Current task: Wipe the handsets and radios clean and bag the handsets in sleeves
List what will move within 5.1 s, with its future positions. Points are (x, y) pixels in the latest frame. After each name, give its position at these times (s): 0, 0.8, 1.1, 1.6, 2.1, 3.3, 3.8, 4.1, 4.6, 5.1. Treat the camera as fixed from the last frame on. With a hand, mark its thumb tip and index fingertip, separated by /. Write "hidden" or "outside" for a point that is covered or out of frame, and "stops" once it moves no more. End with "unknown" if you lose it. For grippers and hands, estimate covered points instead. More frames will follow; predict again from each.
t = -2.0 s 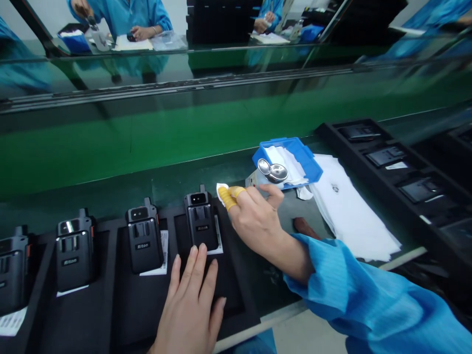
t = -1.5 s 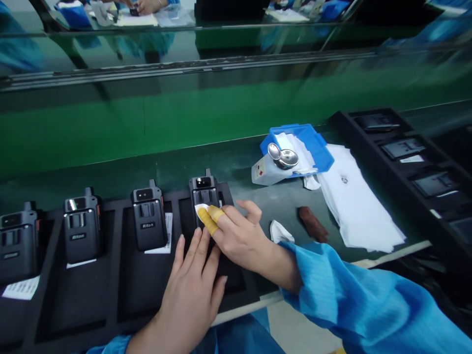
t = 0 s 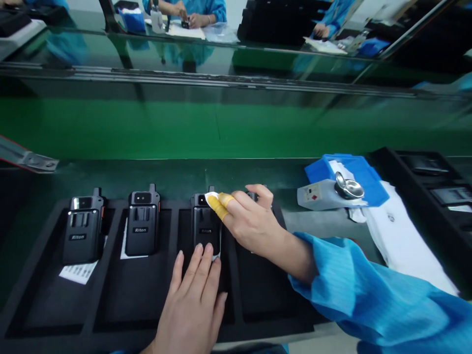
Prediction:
small white wipe: (210, 198) (220, 198) (207, 196) (225, 192) (139, 197) (130, 199) (152, 181) (150, 190) (89, 198) (82, 205)
left hand: (221, 285)/(220, 260) (221, 288)/(221, 260) (221, 287)/(220, 261) (220, 294)/(223, 271) (147, 279)/(148, 254) (148, 277)/(150, 253) (148, 278)/(148, 252) (147, 279)/(147, 252) (81, 288)/(80, 265) (81, 283)/(82, 260)
right hand: (220, 208)/(217, 211) (234, 211)/(230, 224) (223, 206)/(219, 213) (238, 200)/(233, 206) (148, 203)/(155, 208) (141, 204)/(140, 204) (158, 192)/(163, 198) (156, 197)/(162, 204) (97, 201)/(106, 205) (86, 211)/(101, 214)

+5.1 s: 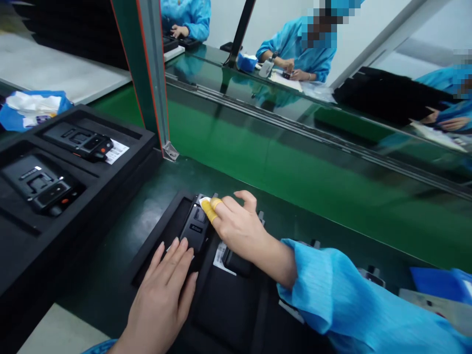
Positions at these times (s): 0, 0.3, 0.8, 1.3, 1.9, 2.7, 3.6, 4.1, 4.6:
small white wipe: (205, 203) (204, 195) (228, 194) (226, 198) (189, 226) (241, 248) (310, 286) (416, 329) outside
left hand: (188, 273)/(195, 252) (187, 273)/(196, 250) (189, 273)/(195, 252) (190, 273)/(195, 252) (190, 272)/(193, 251) (192, 275)/(198, 251) (199, 282)/(217, 258) unknown
right hand: (211, 211)/(213, 217) (211, 205)/(211, 212) (234, 204)/(230, 216) (235, 207)/(231, 216) (199, 237)/(202, 246) (254, 262)/(248, 264) (326, 309)/(309, 298) outside/(413, 346) outside

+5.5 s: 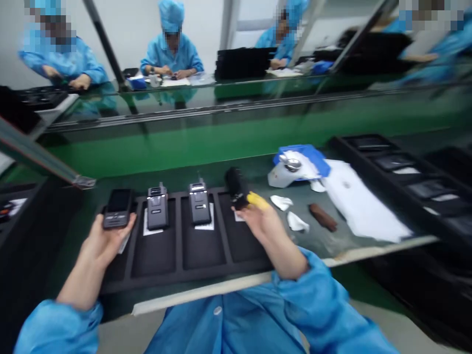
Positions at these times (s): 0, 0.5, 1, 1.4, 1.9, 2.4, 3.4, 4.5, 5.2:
black handset with antenna: (157, 207) (157, 207) (157, 207) (160, 207) (153, 198) (160, 200) stops
small white wipe: (297, 222) (297, 222) (297, 222) (297, 222) (297, 222) (297, 222) (300, 221) (234, 202) (241, 186)
left hand: (104, 215)/(119, 207) (117, 224)/(102, 210) (111, 222)/(102, 216) (170, 225)/(147, 205) (149, 204)/(148, 203) (145, 212)/(160, 204) unknown
right hand: (248, 197)/(248, 193) (250, 216)/(248, 198) (209, 220)/(214, 197) (195, 216)/(214, 191) (207, 206)/(203, 204) (207, 208)/(208, 198) (310, 227)/(299, 223) (240, 201)/(238, 205) (250, 189)/(243, 192)

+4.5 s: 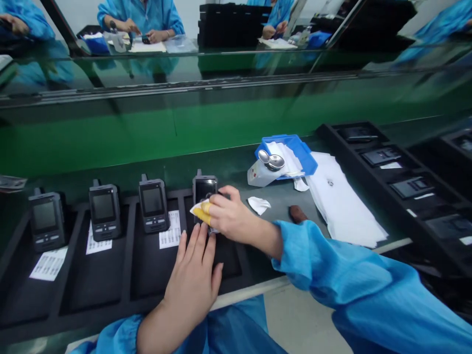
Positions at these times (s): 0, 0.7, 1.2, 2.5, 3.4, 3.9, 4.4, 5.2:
small white wipe: (198, 208) (208, 186) (206, 219) (145, 215) (111, 227) (76, 226) (67, 203) (22, 221)
left hand: (216, 259)/(214, 233) (217, 259)/(216, 234) (212, 261)/(214, 239) (162, 255)/(168, 236) (108, 273)/(117, 264) (110, 261)/(121, 245) (111, 261)/(122, 245) (59, 273)/(62, 259)
right hand: (204, 208)/(203, 210) (217, 191)/(211, 194) (214, 216)/(207, 216) (161, 212)/(163, 215) (135, 222)/(141, 225) (98, 221)/(111, 221) (98, 209)/(105, 211) (55, 216)/(71, 217)

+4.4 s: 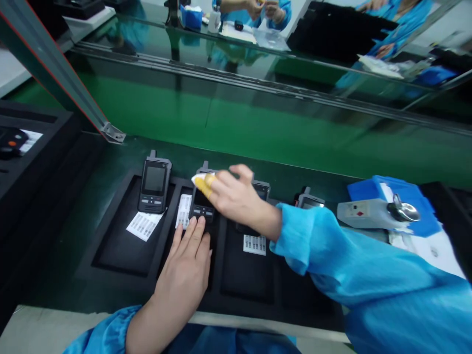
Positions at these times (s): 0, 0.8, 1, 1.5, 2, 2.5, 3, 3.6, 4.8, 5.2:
small white wipe: (198, 179) (167, 180) (157, 166) (144, 188) (156, 190) (167, 232) (214, 196) (143, 197) (361, 265) (354, 260)
left hand: (206, 248)/(210, 234) (160, 241)/(161, 228) (167, 238)/(164, 226) (166, 238)/(165, 226) (162, 239)/(160, 231) (132, 250)/(135, 250) (157, 238)/(158, 232) (161, 238)/(162, 235) (283, 312)/(287, 318) unknown
right hand: (209, 192)/(205, 194) (174, 185)/(175, 189) (158, 179)/(163, 182) (144, 191)/(152, 195) (157, 197)/(161, 198) (174, 245)/(172, 241) (237, 204)/(213, 203) (144, 208)/(148, 208) (392, 283)/(366, 267) (454, 257)/(463, 256)

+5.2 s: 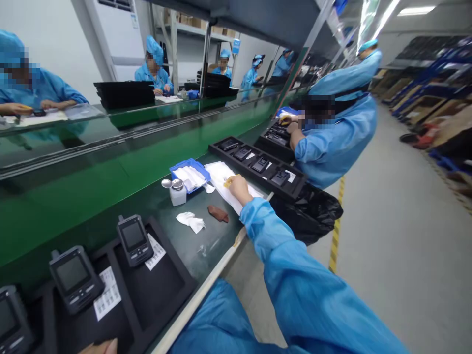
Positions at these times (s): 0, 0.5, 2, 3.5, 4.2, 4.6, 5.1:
black handset with antenna: (135, 240) (135, 240) (132, 238) (64, 238) (2, 271) (42, 269) (54, 257)
translucent white sleeve with printed mark: (227, 184) (225, 175) outside (105, 326) (100, 327) (100, 330) (111, 332)
right hand: (224, 183)/(227, 179) (228, 178)/(224, 179) (114, 219)/(120, 219) (33, 172)/(69, 185) outside/(27, 191) (15, 197)/(60, 205) (40, 188)/(63, 199)

